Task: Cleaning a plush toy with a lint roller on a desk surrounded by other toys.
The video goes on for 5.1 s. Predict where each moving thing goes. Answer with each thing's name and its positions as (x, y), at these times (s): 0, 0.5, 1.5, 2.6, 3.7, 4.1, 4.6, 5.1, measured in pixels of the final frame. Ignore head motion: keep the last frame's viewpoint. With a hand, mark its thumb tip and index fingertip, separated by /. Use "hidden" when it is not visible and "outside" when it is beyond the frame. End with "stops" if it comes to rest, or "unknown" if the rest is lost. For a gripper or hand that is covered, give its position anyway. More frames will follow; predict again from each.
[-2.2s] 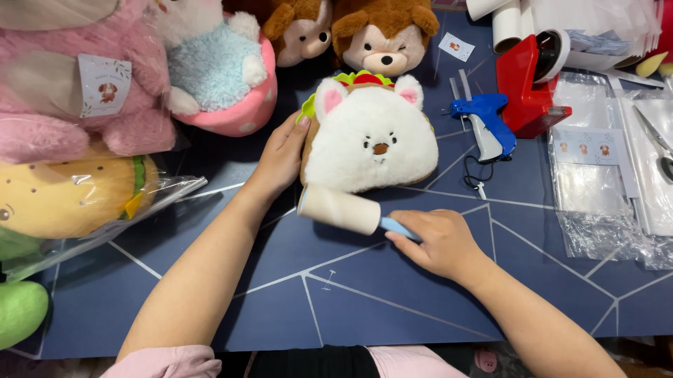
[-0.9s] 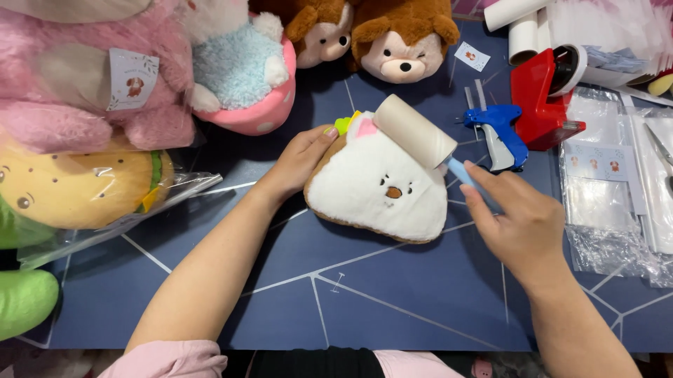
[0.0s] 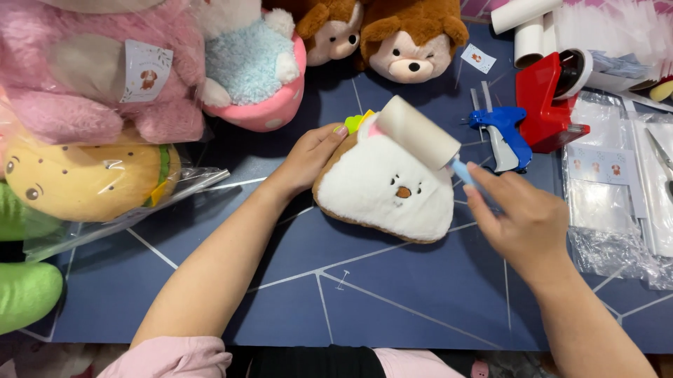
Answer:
white taco-shaped animal plush: (385, 184) (385, 163) (379, 167) (381, 142) (390, 138) stops
lint roller with blue handle: (425, 139) (403, 193) (467, 152) (448, 164) (443, 157) (476, 132) (449, 109) (457, 112)
left hand: (346, 129)/(355, 146) (338, 122)/(354, 133) (335, 118)/(351, 125) (324, 115)/(340, 115) (346, 128)/(349, 110) (348, 125)/(350, 129) (345, 125)/(355, 128) (343, 124)/(352, 125)
right hand: (470, 186)/(470, 171) (455, 225)/(445, 210) (491, 207)/(493, 190) (468, 212)/(473, 198) (463, 205)/(468, 188) (488, 190)/(492, 175) (476, 165)/(482, 143) (475, 168)/(480, 150)

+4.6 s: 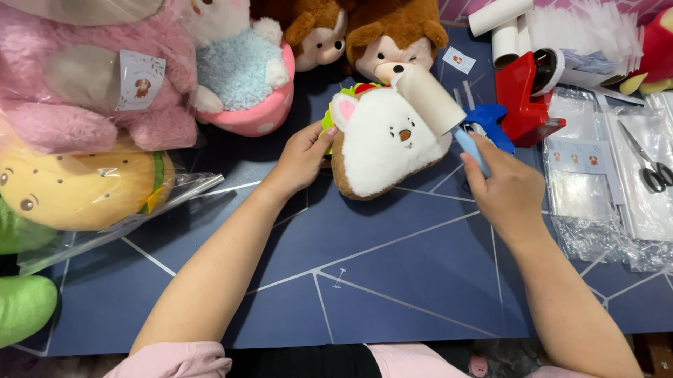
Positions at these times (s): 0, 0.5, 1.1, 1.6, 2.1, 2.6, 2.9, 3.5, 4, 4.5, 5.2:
white taco-shaped animal plush: (387, 139) (384, 137) (384, 137) (379, 135) (384, 133) (388, 133) (389, 117) (403, 140) (435, 150) (416, 190) (400, 172)
lint roller with blue handle: (435, 107) (443, 110) (455, 122) (430, 144) (414, 153) (476, 121) (505, 118) (487, 124) (478, 110) (410, 122) (513, 115)
left hand: (336, 126)/(346, 130) (334, 125)/(342, 127) (327, 125)/(334, 127) (356, 133)/(327, 89) (341, 134)/(346, 105) (370, 166)/(346, 108) (359, 167)/(376, 140) (362, 172)/(364, 135) (384, 180)/(390, 157) (394, 206)/(362, 112) (370, 172)/(367, 146)
right hand: (463, 160)/(468, 139) (463, 163)/(467, 145) (470, 173)/(475, 163) (444, 195)/(453, 185) (431, 202)/(441, 191) (477, 175)/(479, 174) (496, 177)/(493, 172) (486, 179)/(471, 180) (478, 182)/(471, 166) (448, 192)/(445, 172) (512, 174)/(510, 159)

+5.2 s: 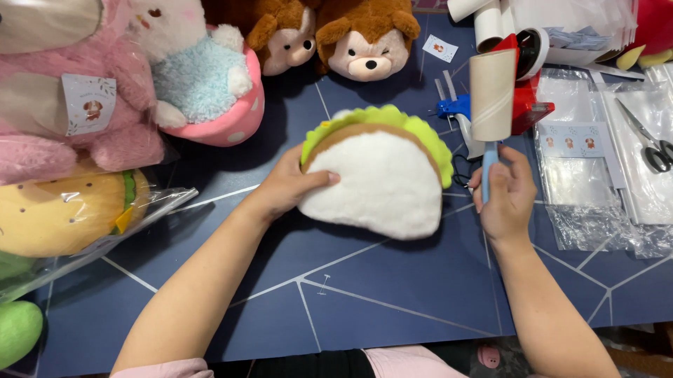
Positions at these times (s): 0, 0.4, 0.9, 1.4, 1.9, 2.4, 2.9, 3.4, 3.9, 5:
white taco-shaped animal plush: (375, 173) (360, 135) (355, 137) (358, 139) (357, 136) (360, 136) (360, 131) (353, 128) (353, 127) (362, 127)
lint roller with blue handle: (492, 105) (369, 183) (429, 137) (429, 126) (412, 102) (334, 192) (341, 193) (369, 166) (371, 163) (368, 154)
left hand: (343, 176)/(340, 149) (328, 148)/(317, 118) (327, 148)/(317, 114) (328, 149)/(319, 116) (298, 121)/(318, 136) (306, 124)/(326, 132) (302, 123)/(320, 120) (294, 120)/(311, 118) (294, 118)/(311, 117) (304, 140)/(325, 130)
right hand: (496, 167)/(493, 151) (404, 209)/(405, 195) (446, 189)/(447, 172) (447, 182)/(445, 164) (438, 158)/(435, 138) (389, 221)/(375, 204) (391, 223)/(379, 207) (403, 211)/(403, 191) stops

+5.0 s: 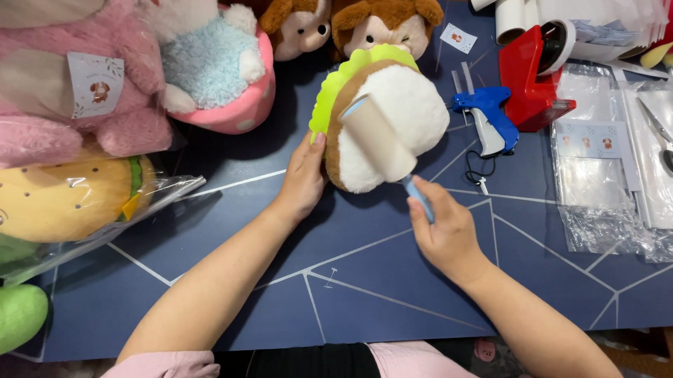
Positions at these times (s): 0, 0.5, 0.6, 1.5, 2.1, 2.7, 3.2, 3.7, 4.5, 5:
white taco-shaped animal plush: (380, 118) (368, 134) (367, 133) (367, 132) (368, 131) (363, 119) (361, 118) (400, 146) (402, 163) (383, 126)
lint roller with blue handle: (384, 146) (397, 173) (393, 170) (425, 126) (441, 111) (445, 110) (437, 110) (515, 109) (515, 101) (491, 101)
left hand: (318, 129)/(340, 120) (301, 111)/(321, 108) (299, 112)/(318, 110) (302, 112)/(322, 117) (300, 112)/(319, 119) (293, 109)/(312, 111) (293, 111)/(310, 112) (324, 140)/(316, 103) (367, 181)/(365, 132) (358, 161)/(337, 109)
right hand: (414, 202)/(417, 184) (439, 196)/(442, 183) (432, 196)/(434, 184) (451, 171)/(461, 167) (464, 160)/(473, 162) (471, 149)/(474, 161) (455, 158)/(462, 179) (492, 167)/(481, 138) (498, 159)/(476, 160) (484, 164)/(485, 153)

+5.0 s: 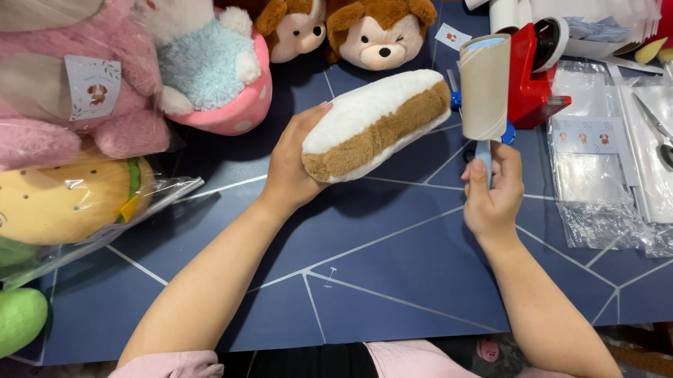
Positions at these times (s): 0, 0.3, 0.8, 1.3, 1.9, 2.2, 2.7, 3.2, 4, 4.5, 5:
white taco-shaped animal plush: (376, 125) (372, 124) (371, 116) (369, 115) (369, 111) (370, 113) stops
lint roller with blue handle: (484, 98) (433, 117) (451, 104) (424, 122) (389, 158) (369, 164) (411, 128) (449, 104) (394, 144) stops
right hand: (479, 161)/(479, 150) (447, 175)/(449, 162) (458, 171)/(468, 158) (441, 187)/(447, 173) (414, 211)/(419, 196) (404, 211)/(405, 199) (428, 185)/(437, 174) (457, 168)/(464, 157) (420, 198)/(427, 184) (423, 194)/(429, 181) (417, 198)/(422, 186)

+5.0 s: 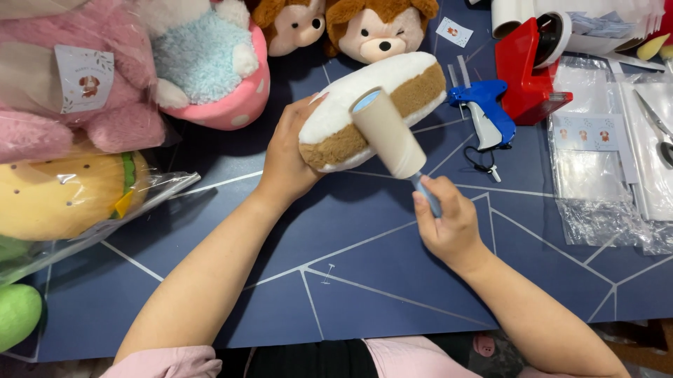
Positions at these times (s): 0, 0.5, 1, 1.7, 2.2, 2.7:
white taco-shaped animal plush: (372, 111) (372, 107) (367, 106) (368, 105) (370, 108) (365, 99)
lint roller with blue handle: (393, 141) (376, 155) (454, 95) (414, 120) (453, 95) (483, 86)
left hand: (347, 150)/(326, 96) (345, 151)/(324, 97) (345, 150)/(322, 96) (344, 150)/(320, 97) (347, 151)/(324, 98) (332, 145)/(315, 96)
right hand: (417, 195)/(422, 183) (406, 203)/(406, 192) (463, 161)/(470, 148) (433, 179)/(439, 165) (463, 156)/(469, 145) (478, 159)/(492, 148)

